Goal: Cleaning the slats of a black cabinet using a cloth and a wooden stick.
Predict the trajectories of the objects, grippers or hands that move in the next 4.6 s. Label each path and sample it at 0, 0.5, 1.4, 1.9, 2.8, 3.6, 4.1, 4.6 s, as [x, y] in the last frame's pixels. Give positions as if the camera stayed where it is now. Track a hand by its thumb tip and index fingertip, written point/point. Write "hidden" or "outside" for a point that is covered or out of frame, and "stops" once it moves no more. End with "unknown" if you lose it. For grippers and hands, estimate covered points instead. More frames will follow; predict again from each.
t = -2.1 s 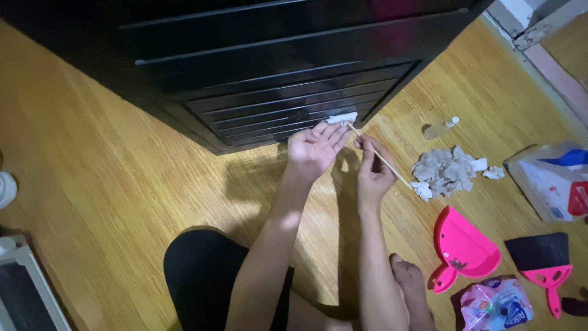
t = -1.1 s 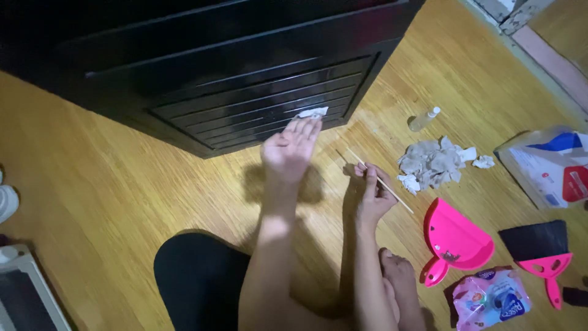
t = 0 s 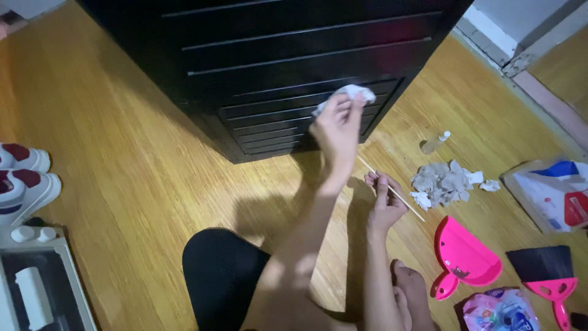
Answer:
white cloth wipe: [349, 95] [338, 98] [283, 106] [334, 98] [321, 96] stops
thin wooden stick: [391, 188] [395, 194] [394, 176] [408, 188] stops
left hand: [358, 96]/[351, 91] [349, 99]/[345, 96] [307, 124]/[302, 112] [356, 99]/[351, 101] [336, 96]/[326, 95] [344, 97]/[337, 93] stops
right hand: [384, 178]/[380, 173] [388, 181]/[383, 178] [388, 164]/[383, 156] [402, 177]/[397, 170] [406, 181]/[400, 175] stops

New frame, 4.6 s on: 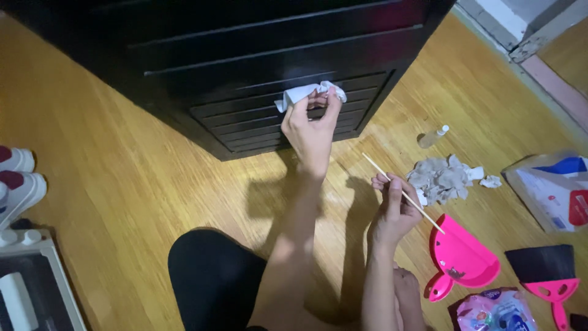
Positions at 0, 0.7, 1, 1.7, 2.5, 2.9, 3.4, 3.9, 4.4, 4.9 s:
white cloth wipe: [310, 93] [308, 92] [307, 93] [308, 94] [307, 97] [310, 89] [322, 89] [342, 90] [252, 107] [220, 119]
thin wooden stick: [403, 193] [401, 192] [401, 193] [401, 193] [400, 195] [389, 175] [370, 134] [394, 134] [296, 152] [268, 159]
left hand: [331, 92]/[322, 90] [329, 92]/[319, 89] [329, 91]/[318, 89] [327, 92]/[319, 91] [327, 91]/[318, 89] [319, 90]/[317, 83] [321, 105]/[316, 94] [276, 148]/[274, 143] [252, 146]/[247, 133] [245, 145]/[236, 136]
right hand: [397, 182]/[391, 176] [395, 182]/[390, 175] [396, 181]/[389, 176] [396, 182]/[390, 176] [395, 181]/[388, 176] [376, 156]/[370, 149] [358, 115]/[352, 108] [382, 105]/[376, 102] [284, 132]/[280, 130] [260, 141]/[247, 133]

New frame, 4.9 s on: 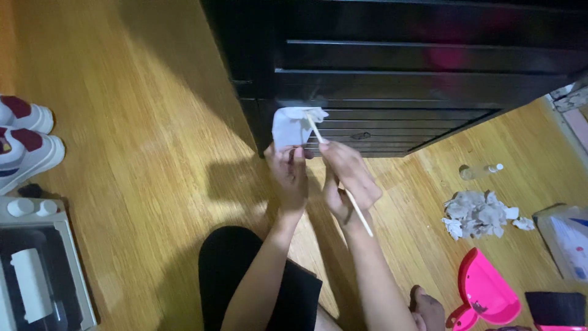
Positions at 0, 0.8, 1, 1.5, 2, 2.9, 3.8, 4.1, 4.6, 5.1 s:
white cloth wipe: [295, 124] [314, 131] [296, 128] [286, 124] [293, 124] [292, 122] [287, 122] [292, 125] [308, 126] [288, 121]
thin wooden stick: [340, 177] [359, 178] [348, 167] [366, 132] [364, 136] [368, 142] [364, 142] [363, 140] [380, 181] [359, 221]
left hand: [298, 151]/[288, 139] [275, 149]/[270, 152] [262, 148]/[260, 151] [285, 160]/[278, 161] [305, 137]/[288, 118] [305, 134]/[291, 120] [274, 139]/[257, 134] [304, 140]/[298, 136] [296, 128]/[299, 116] [285, 125]/[280, 116]
right hand: [331, 155]/[325, 146] [349, 162]/[342, 160] [331, 150]/[325, 148] [358, 125]/[349, 120] [351, 130]/[345, 125] [354, 135]/[346, 130] [347, 133]/[340, 128] [344, 131]/[337, 126] [370, 174]/[362, 171] [346, 216]/[337, 212]

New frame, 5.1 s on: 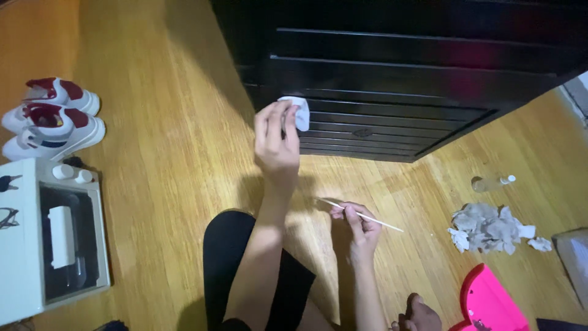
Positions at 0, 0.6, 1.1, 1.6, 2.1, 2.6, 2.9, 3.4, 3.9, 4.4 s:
white cloth wipe: [298, 110] [348, 117] [424, 119] [412, 115] [446, 114] [322, 127] [319, 126] [294, 121] [320, 124] [380, 126]
thin wooden stick: [362, 215] [476, 202] [490, 211] [489, 215] [495, 216] [473, 217] [442, 207] [429, 200] [433, 203] [444, 208]
left hand: [295, 113]/[291, 105] [341, 117]/[343, 111] [410, 119]/[415, 113] [401, 122]/[407, 110] [436, 120]/[439, 115] [316, 129]/[318, 121] [311, 127]/[314, 120] [288, 123]/[288, 116] [322, 127]/[325, 117] [366, 134]/[366, 125]
right hand: [350, 209]/[342, 205] [480, 201]/[474, 185] [498, 211]/[485, 195] [497, 213]/[482, 198] [503, 216]/[490, 201] [481, 217]/[467, 201] [448, 204]/[435, 191] [435, 199]/[421, 188] [440, 203]/[426, 190] [450, 208]/[438, 194]

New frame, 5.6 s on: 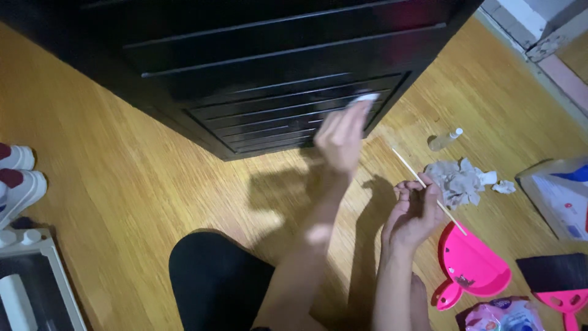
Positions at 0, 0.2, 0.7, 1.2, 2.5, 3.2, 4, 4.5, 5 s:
white cloth wipe: [366, 99] [384, 97] [235, 132] [267, 124] [277, 124] [249, 120] [245, 129] [370, 107] [366, 107]
thin wooden stick: [429, 191] [433, 191] [414, 192] [384, 184] [343, 171] [285, 147] [295, 146] [405, 139] [407, 133]
left hand: [362, 106]/[361, 100] [379, 108]/[380, 99] [227, 133]/[220, 128] [252, 127]/[248, 121] [262, 124]/[258, 119] [247, 140]/[246, 135] [240, 142]/[247, 144] [246, 142]/[247, 138] [355, 135]/[356, 114]
right hand: [437, 189]/[423, 177] [440, 189]/[428, 175] [420, 189]/[408, 177] [381, 177]/[372, 169] [335, 161]/[329, 151] [273, 140]/[265, 130] [279, 137]/[272, 134] [400, 126]/[394, 121] [402, 123]/[395, 117]

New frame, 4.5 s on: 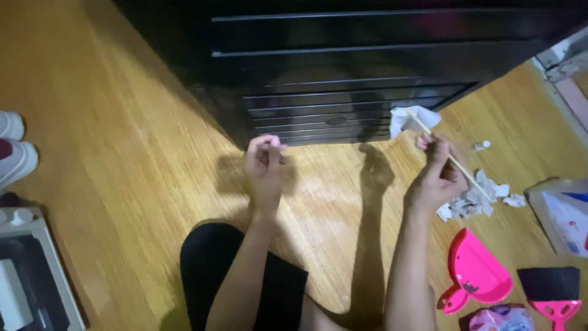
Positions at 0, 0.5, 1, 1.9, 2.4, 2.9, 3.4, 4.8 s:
white cloth wipe: [413, 120] [406, 118] [407, 112] [414, 116] [340, 123] [279, 126] [314, 129] [451, 115]
thin wooden stick: [448, 155] [447, 150] [437, 144] [455, 140] [384, 134] [325, 140] [365, 139] [492, 158]
left hand: [275, 143]/[275, 139] [397, 147]/[396, 125] [387, 134]/[388, 112] [403, 149]/[405, 122] [333, 156]/[328, 128] [280, 144]/[273, 128] [299, 149]/[294, 133] [446, 138]/[443, 120]
right hand: [445, 143]/[437, 136] [444, 139]/[435, 131] [432, 134]/[424, 127] [453, 129]/[443, 124] [374, 126]/[366, 123] [309, 134]/[303, 128] [350, 128]/[343, 122] [484, 145]/[474, 137]

